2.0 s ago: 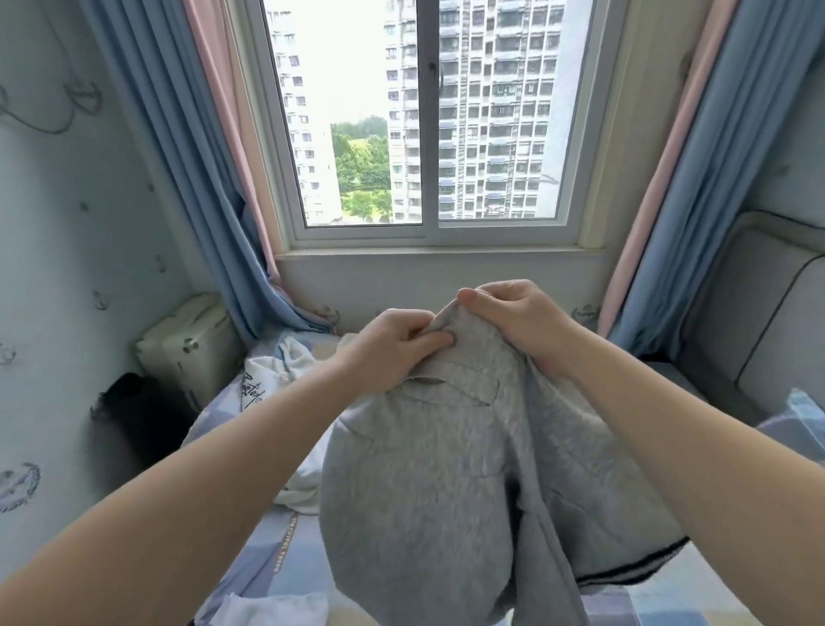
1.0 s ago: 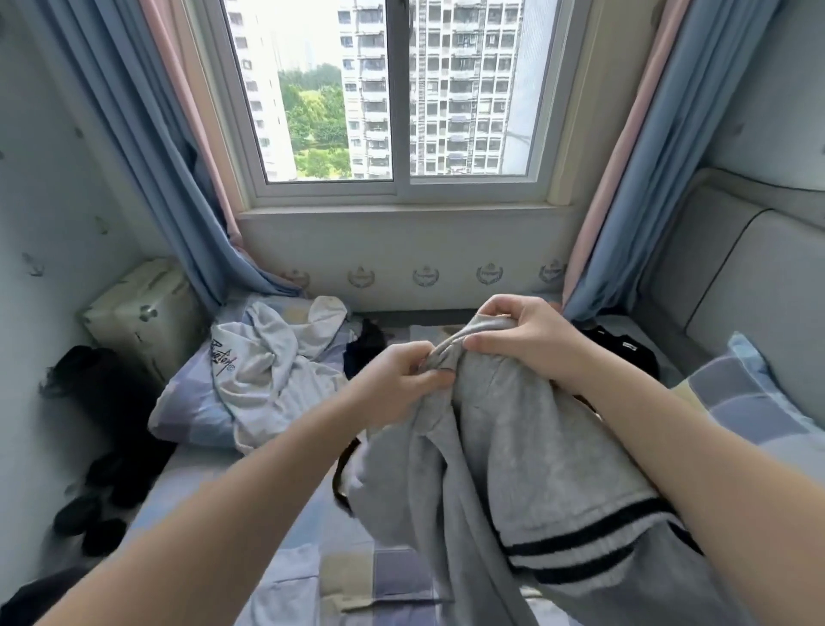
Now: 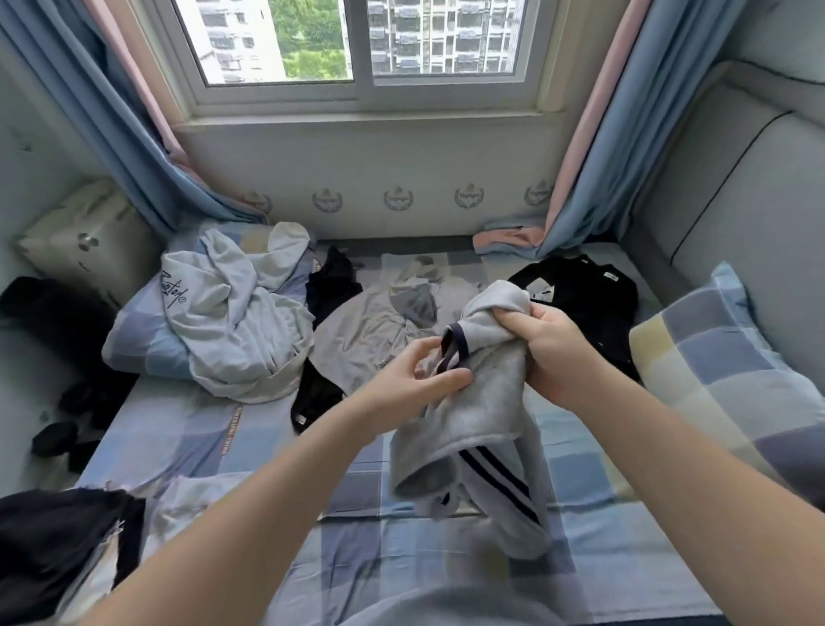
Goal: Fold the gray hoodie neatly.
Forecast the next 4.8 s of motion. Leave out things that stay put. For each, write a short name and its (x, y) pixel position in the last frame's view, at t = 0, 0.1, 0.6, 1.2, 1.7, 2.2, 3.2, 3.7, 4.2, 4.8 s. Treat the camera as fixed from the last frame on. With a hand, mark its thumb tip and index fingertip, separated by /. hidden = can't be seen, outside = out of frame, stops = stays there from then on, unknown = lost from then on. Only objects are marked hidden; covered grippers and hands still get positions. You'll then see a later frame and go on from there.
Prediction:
gray zip-up jacket with navy sleeve stripes: (477, 419) (496, 414) (484, 436) (432, 443) (469, 438) (433, 448) (281, 482) outside outside outside
left hand: (470, 372)/(457, 348) (484, 372)/(470, 347) (488, 331)/(492, 350) (459, 354)/(442, 333) (422, 319)/(427, 328) (385, 326)/(381, 327) (263, 347)/(276, 369) (195, 520)/(186, 514) outside (89, 603)/(82, 620)
right hand: (493, 308)/(477, 317) (507, 310)/(490, 309) (485, 379)/(471, 304) (477, 299)/(473, 307) (508, 351)/(518, 336) (474, 325)/(491, 328) (370, 375)/(363, 396) (357, 528)/(354, 512) outside outside

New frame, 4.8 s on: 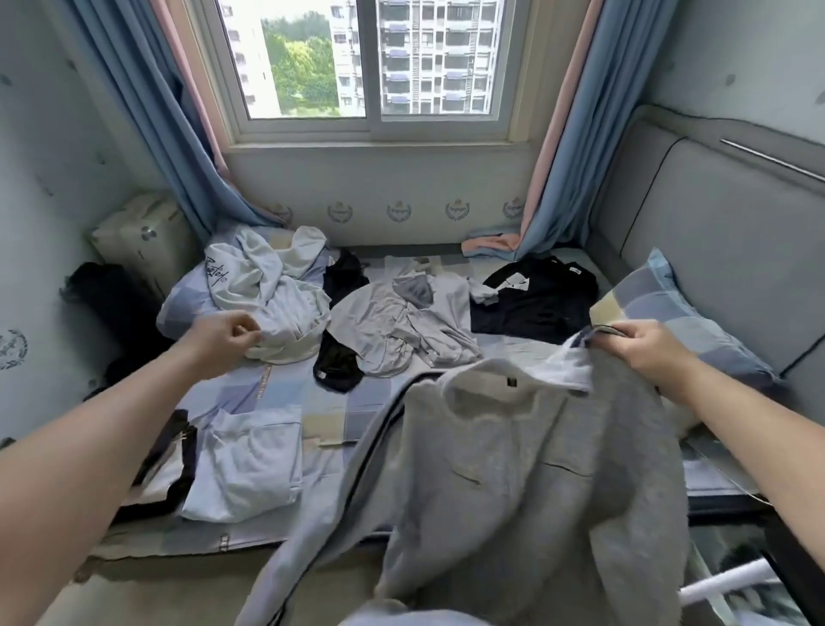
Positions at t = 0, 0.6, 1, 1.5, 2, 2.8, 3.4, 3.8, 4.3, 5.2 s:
gray zip-up jacket with navy sleeve stripes: (522, 497) (468, 305) (457, 305) (441, 397) (411, 369) (401, 376) (400, 387) (432, 372) (458, 360) (464, 357)
left hand: (260, 336)/(258, 341) (400, 388)/(399, 345) (397, 317)/(401, 315) (364, 298)/(350, 326) (355, 277)/(343, 300) (392, 386)/(388, 385) (468, 439)/(462, 427) (494, 431)/(480, 415) (531, 395)/(526, 371) (537, 368)/(538, 371)
right hand: (588, 333)/(585, 345) (477, 225)/(470, 234) (497, 197)/(485, 208) (538, 272)/(534, 283) (485, 260)/(488, 271) (439, 379)/(448, 374) (511, 432)/(515, 423) (583, 395)/(581, 390) (597, 379)/(597, 374) (564, 383)/(561, 385)

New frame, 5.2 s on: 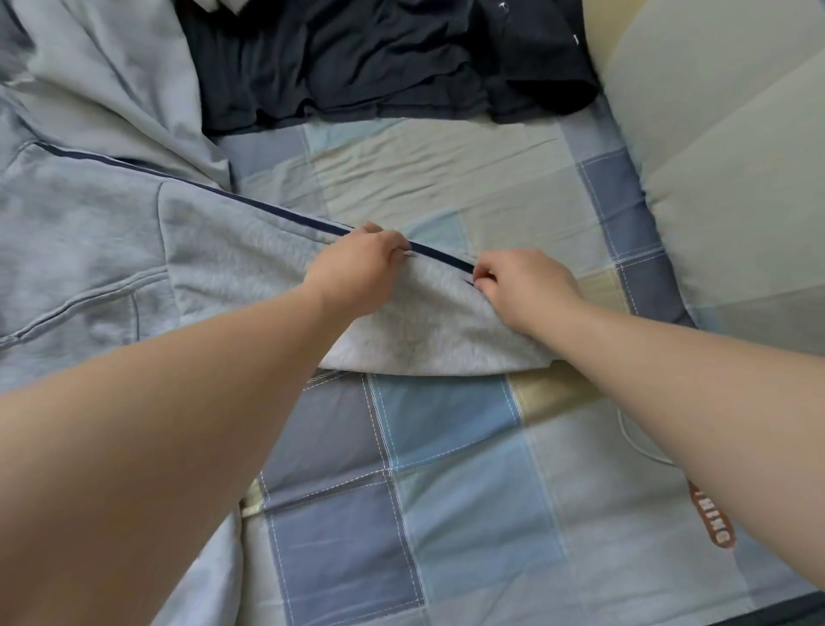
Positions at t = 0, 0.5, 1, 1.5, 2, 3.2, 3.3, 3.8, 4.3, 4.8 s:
gray zip-up jacket with navy sleeve stripes: (97, 303) (150, 279) (141, 260) (171, 258) (229, 276) (216, 276) (199, 278) (114, 306) outside outside
left hand: (396, 245)/(407, 244) (409, 264)/(417, 253) (419, 214)/(423, 214) (454, 257)/(459, 253) (520, 273)/(529, 276) (454, 288)/(453, 240) (423, 286)/(410, 237) (404, 337)/(390, 285) (167, 396)/(145, 341) outside
right hand: (481, 274)/(474, 277) (507, 294)/(507, 286) (497, 305)/(512, 268) (546, 320)/(552, 300) (584, 323)/(584, 314) (486, 295)/(482, 244) (475, 297)/(481, 248) (490, 292)/(513, 236) (241, 382)/(245, 320) (31, 587)/(36, 519)

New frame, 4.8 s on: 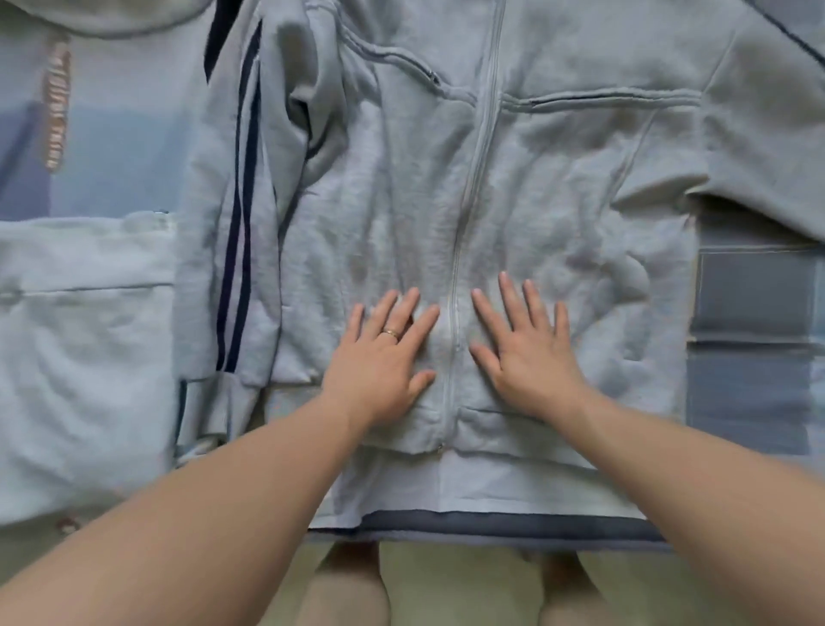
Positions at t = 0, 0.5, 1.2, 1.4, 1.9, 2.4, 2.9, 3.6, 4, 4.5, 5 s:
gray zip-up jacket with navy sleeve stripes: (464, 207) (480, 253) (528, 293) (507, 291) (450, 282) (411, 214) (261, 159) (62, 43) (129, 52) outside outside
left hand: (435, 367)/(435, 300) (513, 456)/(528, 383) (505, 474)/(531, 436) (373, 464)/(412, 409) (302, 409)/(317, 402) (232, 310)/(191, 251) (149, 245)/(134, 242) outside (39, 149)/(19, 147) outside outside
right hand: (474, 346)/(479, 290) (625, 409)/(684, 368) (629, 458)/(672, 407) (500, 471)/(502, 407) (396, 441)/(396, 424) (314, 328)/(338, 318) (252, 212)/(279, 195) (84, 76)/(94, 48) (126, 106)/(122, 87) (35, 33)/(30, 21) outside

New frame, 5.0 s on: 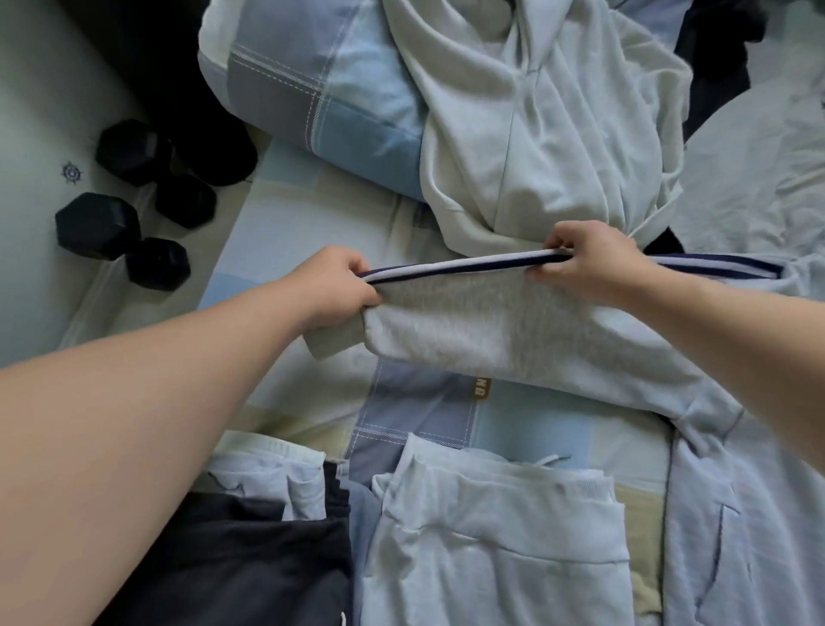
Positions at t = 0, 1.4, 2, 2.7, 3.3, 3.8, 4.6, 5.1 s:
gray zip-up jacket with navy sleeve stripes: (709, 400) outside outside outside outside outside outside outside
left hand: (378, 295)/(369, 292) (644, 380)/(642, 342) (753, 429)/(745, 378) outside outside outside outside (612, 332)/(621, 320)
right hand: (527, 267)/(546, 263) (705, 363)/(714, 333) outside outside outside outside outside (712, 358)/(656, 317)

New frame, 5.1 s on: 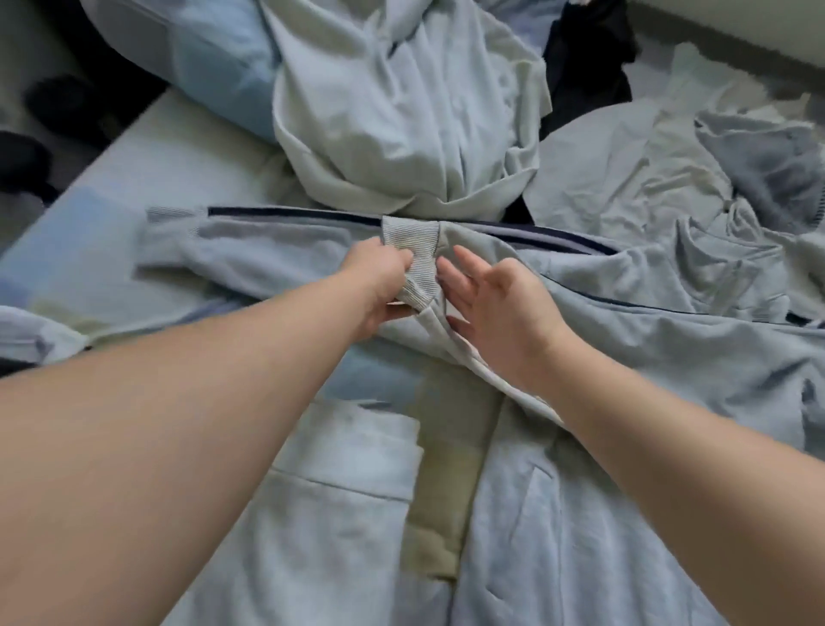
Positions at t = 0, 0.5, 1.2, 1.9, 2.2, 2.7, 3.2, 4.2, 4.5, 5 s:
gray zip-up jacket with navy sleeve stripes: (644, 374) (466, 296) (529, 378) (518, 347) (514, 349) (557, 378) (562, 371) (557, 400) (583, 397) (584, 474)
left hand: (408, 258)/(418, 247) (148, 214)/(165, 205) (365, 236)/(366, 232) (331, 200)/(321, 202) (342, 218)/(337, 205) (563, 297)/(567, 258) (568, 278)/(557, 242) (567, 275)/(559, 241) (589, 435)/(577, 381) outside
right hand: (478, 274)/(449, 245) (176, 210)/(169, 216) (468, 270)/(474, 244) (470, 211)/(469, 214) (456, 265)/(458, 240) (602, 282)/(605, 243) (623, 272)/(647, 237) (618, 319)/(638, 283) (640, 463)/(668, 416) outside

